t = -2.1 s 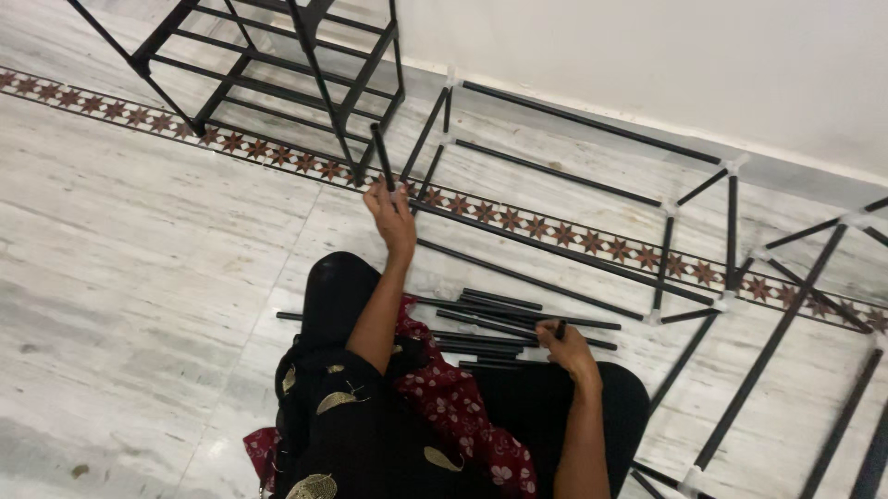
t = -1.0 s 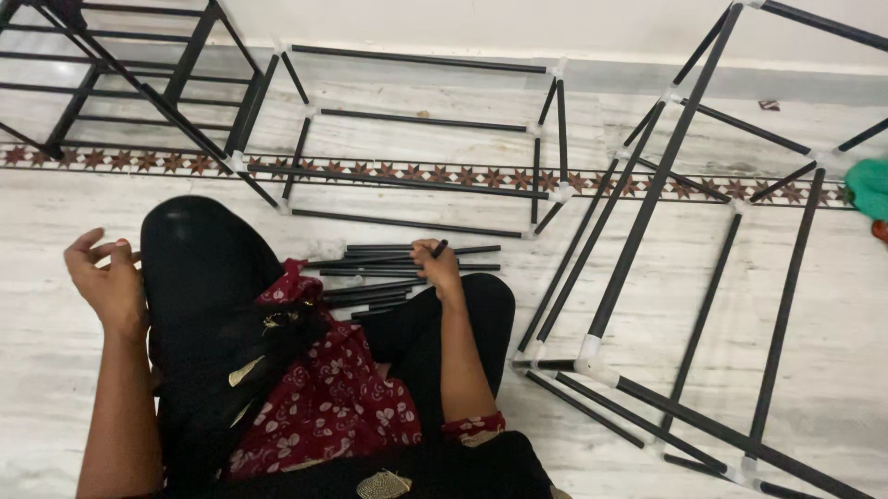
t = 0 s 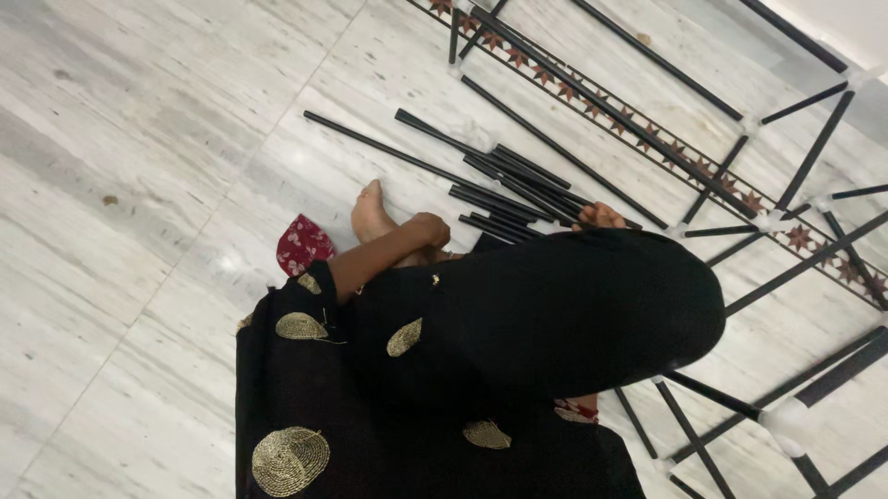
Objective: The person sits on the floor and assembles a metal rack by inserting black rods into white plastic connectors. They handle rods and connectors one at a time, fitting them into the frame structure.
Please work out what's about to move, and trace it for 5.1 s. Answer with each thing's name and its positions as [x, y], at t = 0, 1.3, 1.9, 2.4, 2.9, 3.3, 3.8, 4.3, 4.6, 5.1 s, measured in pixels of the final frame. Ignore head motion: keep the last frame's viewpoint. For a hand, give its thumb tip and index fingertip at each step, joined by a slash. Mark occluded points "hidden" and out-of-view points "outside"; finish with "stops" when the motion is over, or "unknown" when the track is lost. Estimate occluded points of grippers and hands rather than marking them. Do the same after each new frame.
short black rod: hidden hidden [601, 209] [595, 206] [626, 226] [766, 276] outside outside outside outside
left hand: [440, 252]/[437, 246] [389, 167]/[389, 156] [389, 154]/[385, 142] outside [575, 102]/[582, 91] [591, 131]/[572, 124] [602, 137]/[560, 139] [585, 138]/[569, 146] [588, 135]/[580, 136] [584, 148]/[573, 150]
right hand: [606, 204]/[601, 202] [574, 187]/[573, 184] [587, 191]/[588, 188] [573, 202]/[579, 195] [612, 218]/[616, 216] [763, 265]/[773, 268] outside outside outside outside

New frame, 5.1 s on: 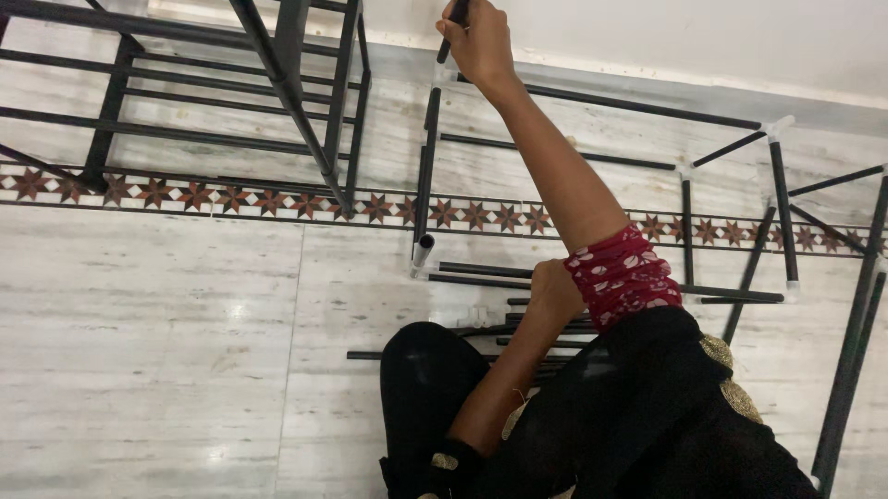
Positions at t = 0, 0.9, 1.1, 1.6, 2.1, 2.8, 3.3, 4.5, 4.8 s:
short black rod: [615, 327] [615, 327] [615, 327] [615, 327] [649, 310] [628, 320] [631, 315] [691, 296] [684, 298]
left hand: [598, 280]/[583, 282] [590, 284]/[579, 275] [590, 290]/[589, 270] [604, 271]/[593, 249] [609, 295]/[602, 288] [554, 303]/[549, 296] [554, 318]/[548, 310] [555, 375]/[557, 370] [553, 300]/[548, 301]
right hand: [439, 20]/[453, 19] [445, 71]/[450, 50] [507, 168]/[497, 158] [639, 326]/[634, 320] [584, 321]/[584, 307] [583, 318]/[582, 313] [587, 318]/[585, 307] [606, 304]/[614, 301] [604, 305]/[614, 302]

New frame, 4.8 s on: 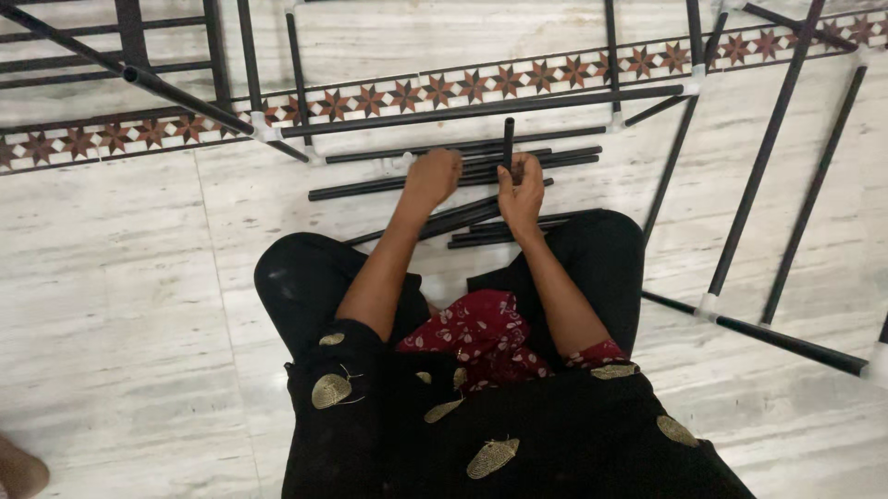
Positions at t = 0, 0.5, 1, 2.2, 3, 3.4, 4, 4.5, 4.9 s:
short black rod: [508, 148] [555, 164] [562, 157] [841, 122] [833, 61] [837, 55] [804, 93] stops
short black rod: hidden hidden [485, 190] [453, 116] [450, 115] [449, 112] [434, 172] [488, 132] [691, 61]
left hand: [457, 171]/[454, 173] [463, 193]/[462, 192] [481, 203]/[472, 191] [464, 115]/[454, 103] [462, 116]/[448, 113] [457, 116]/[446, 107] [444, 110]/[448, 124] [469, 122]/[472, 111] [492, 128]/[477, 111]
right hand: [502, 167]/[512, 162] [517, 158]/[526, 155] [531, 152]/[530, 156] [793, 76]/[799, 78] [762, 54]/[778, 52] [760, 60]/[770, 57] [565, 134]/[568, 118] [497, 131]/[497, 124] [698, 35]/[696, 19]

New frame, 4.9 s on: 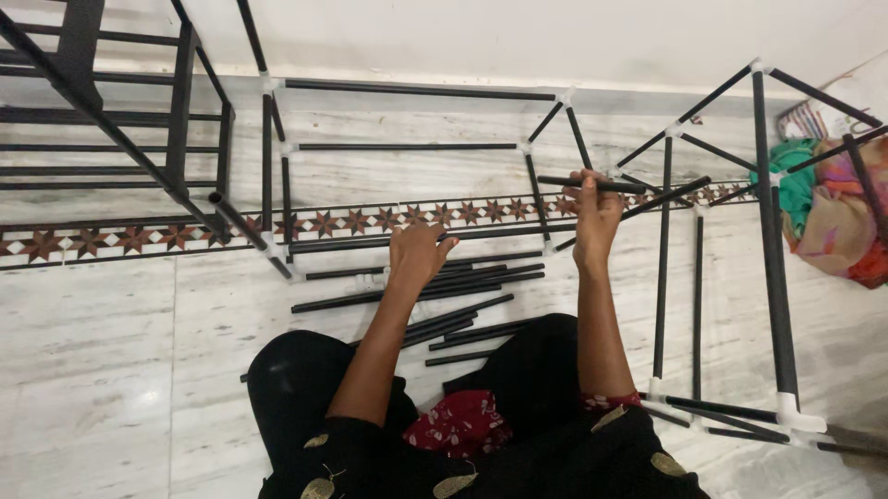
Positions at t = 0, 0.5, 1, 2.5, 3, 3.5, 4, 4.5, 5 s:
short black rod: [592, 184] [620, 85] [600, 58] [582, 44] [546, 96] hidden hidden hidden hidden
left hand: [455, 242]/[440, 232] [441, 216]/[427, 240] [438, 205]/[426, 226] [418, 216]/[408, 242] [417, 231]/[404, 248] [452, 268]/[438, 279] [420, 333]/[423, 330] [420, 336]/[421, 332] [423, 333]/[424, 320]
right hand: [586, 180]/[582, 173] [618, 78]/[618, 77] [606, 50]/[608, 54] [580, 56]/[574, 55] [521, 280]/[514, 277] [472, 309]/[466, 305] [454, 336]/[451, 332] [454, 336]/[455, 333] [456, 371]/[450, 335]

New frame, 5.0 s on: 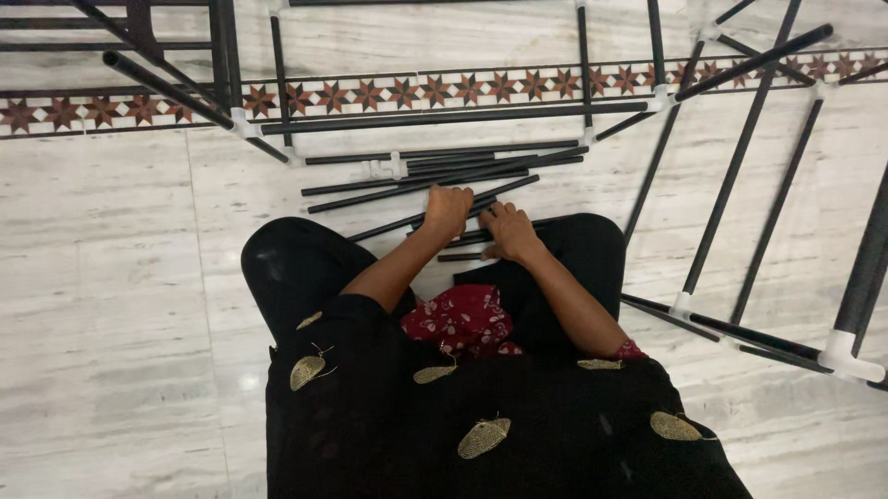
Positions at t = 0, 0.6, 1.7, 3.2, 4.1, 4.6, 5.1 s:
white plastic connector: [379, 168] [379, 168] hidden [499, 179] [490, 175] [660, 155] outside
left hand: [457, 215]/[460, 202] [446, 186]/[437, 170] [413, 156]/[406, 145] [477, 191]/[486, 166] [489, 192]/[475, 178] [498, 187]/[489, 178] [493, 176]/[491, 174]
right hand: [486, 258]/[484, 221] [486, 256]/[478, 235] [479, 236]/[479, 217] [509, 178]/[500, 179] [493, 186]/[495, 167] [643, 155]/[651, 143] outside/[884, 35]

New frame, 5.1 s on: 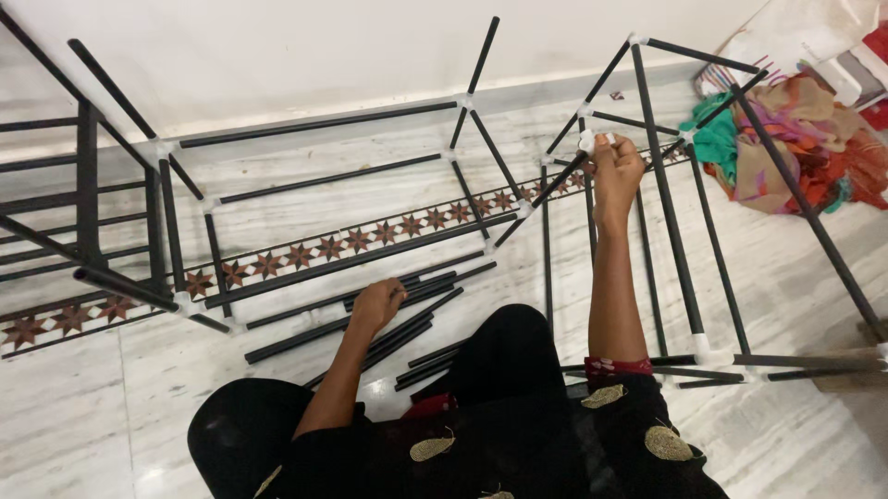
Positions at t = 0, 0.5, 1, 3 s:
left hand: [403, 295]/[401, 294] [403, 291]/[401, 291] [402, 290]/[400, 289] [307, 300]/[296, 287]

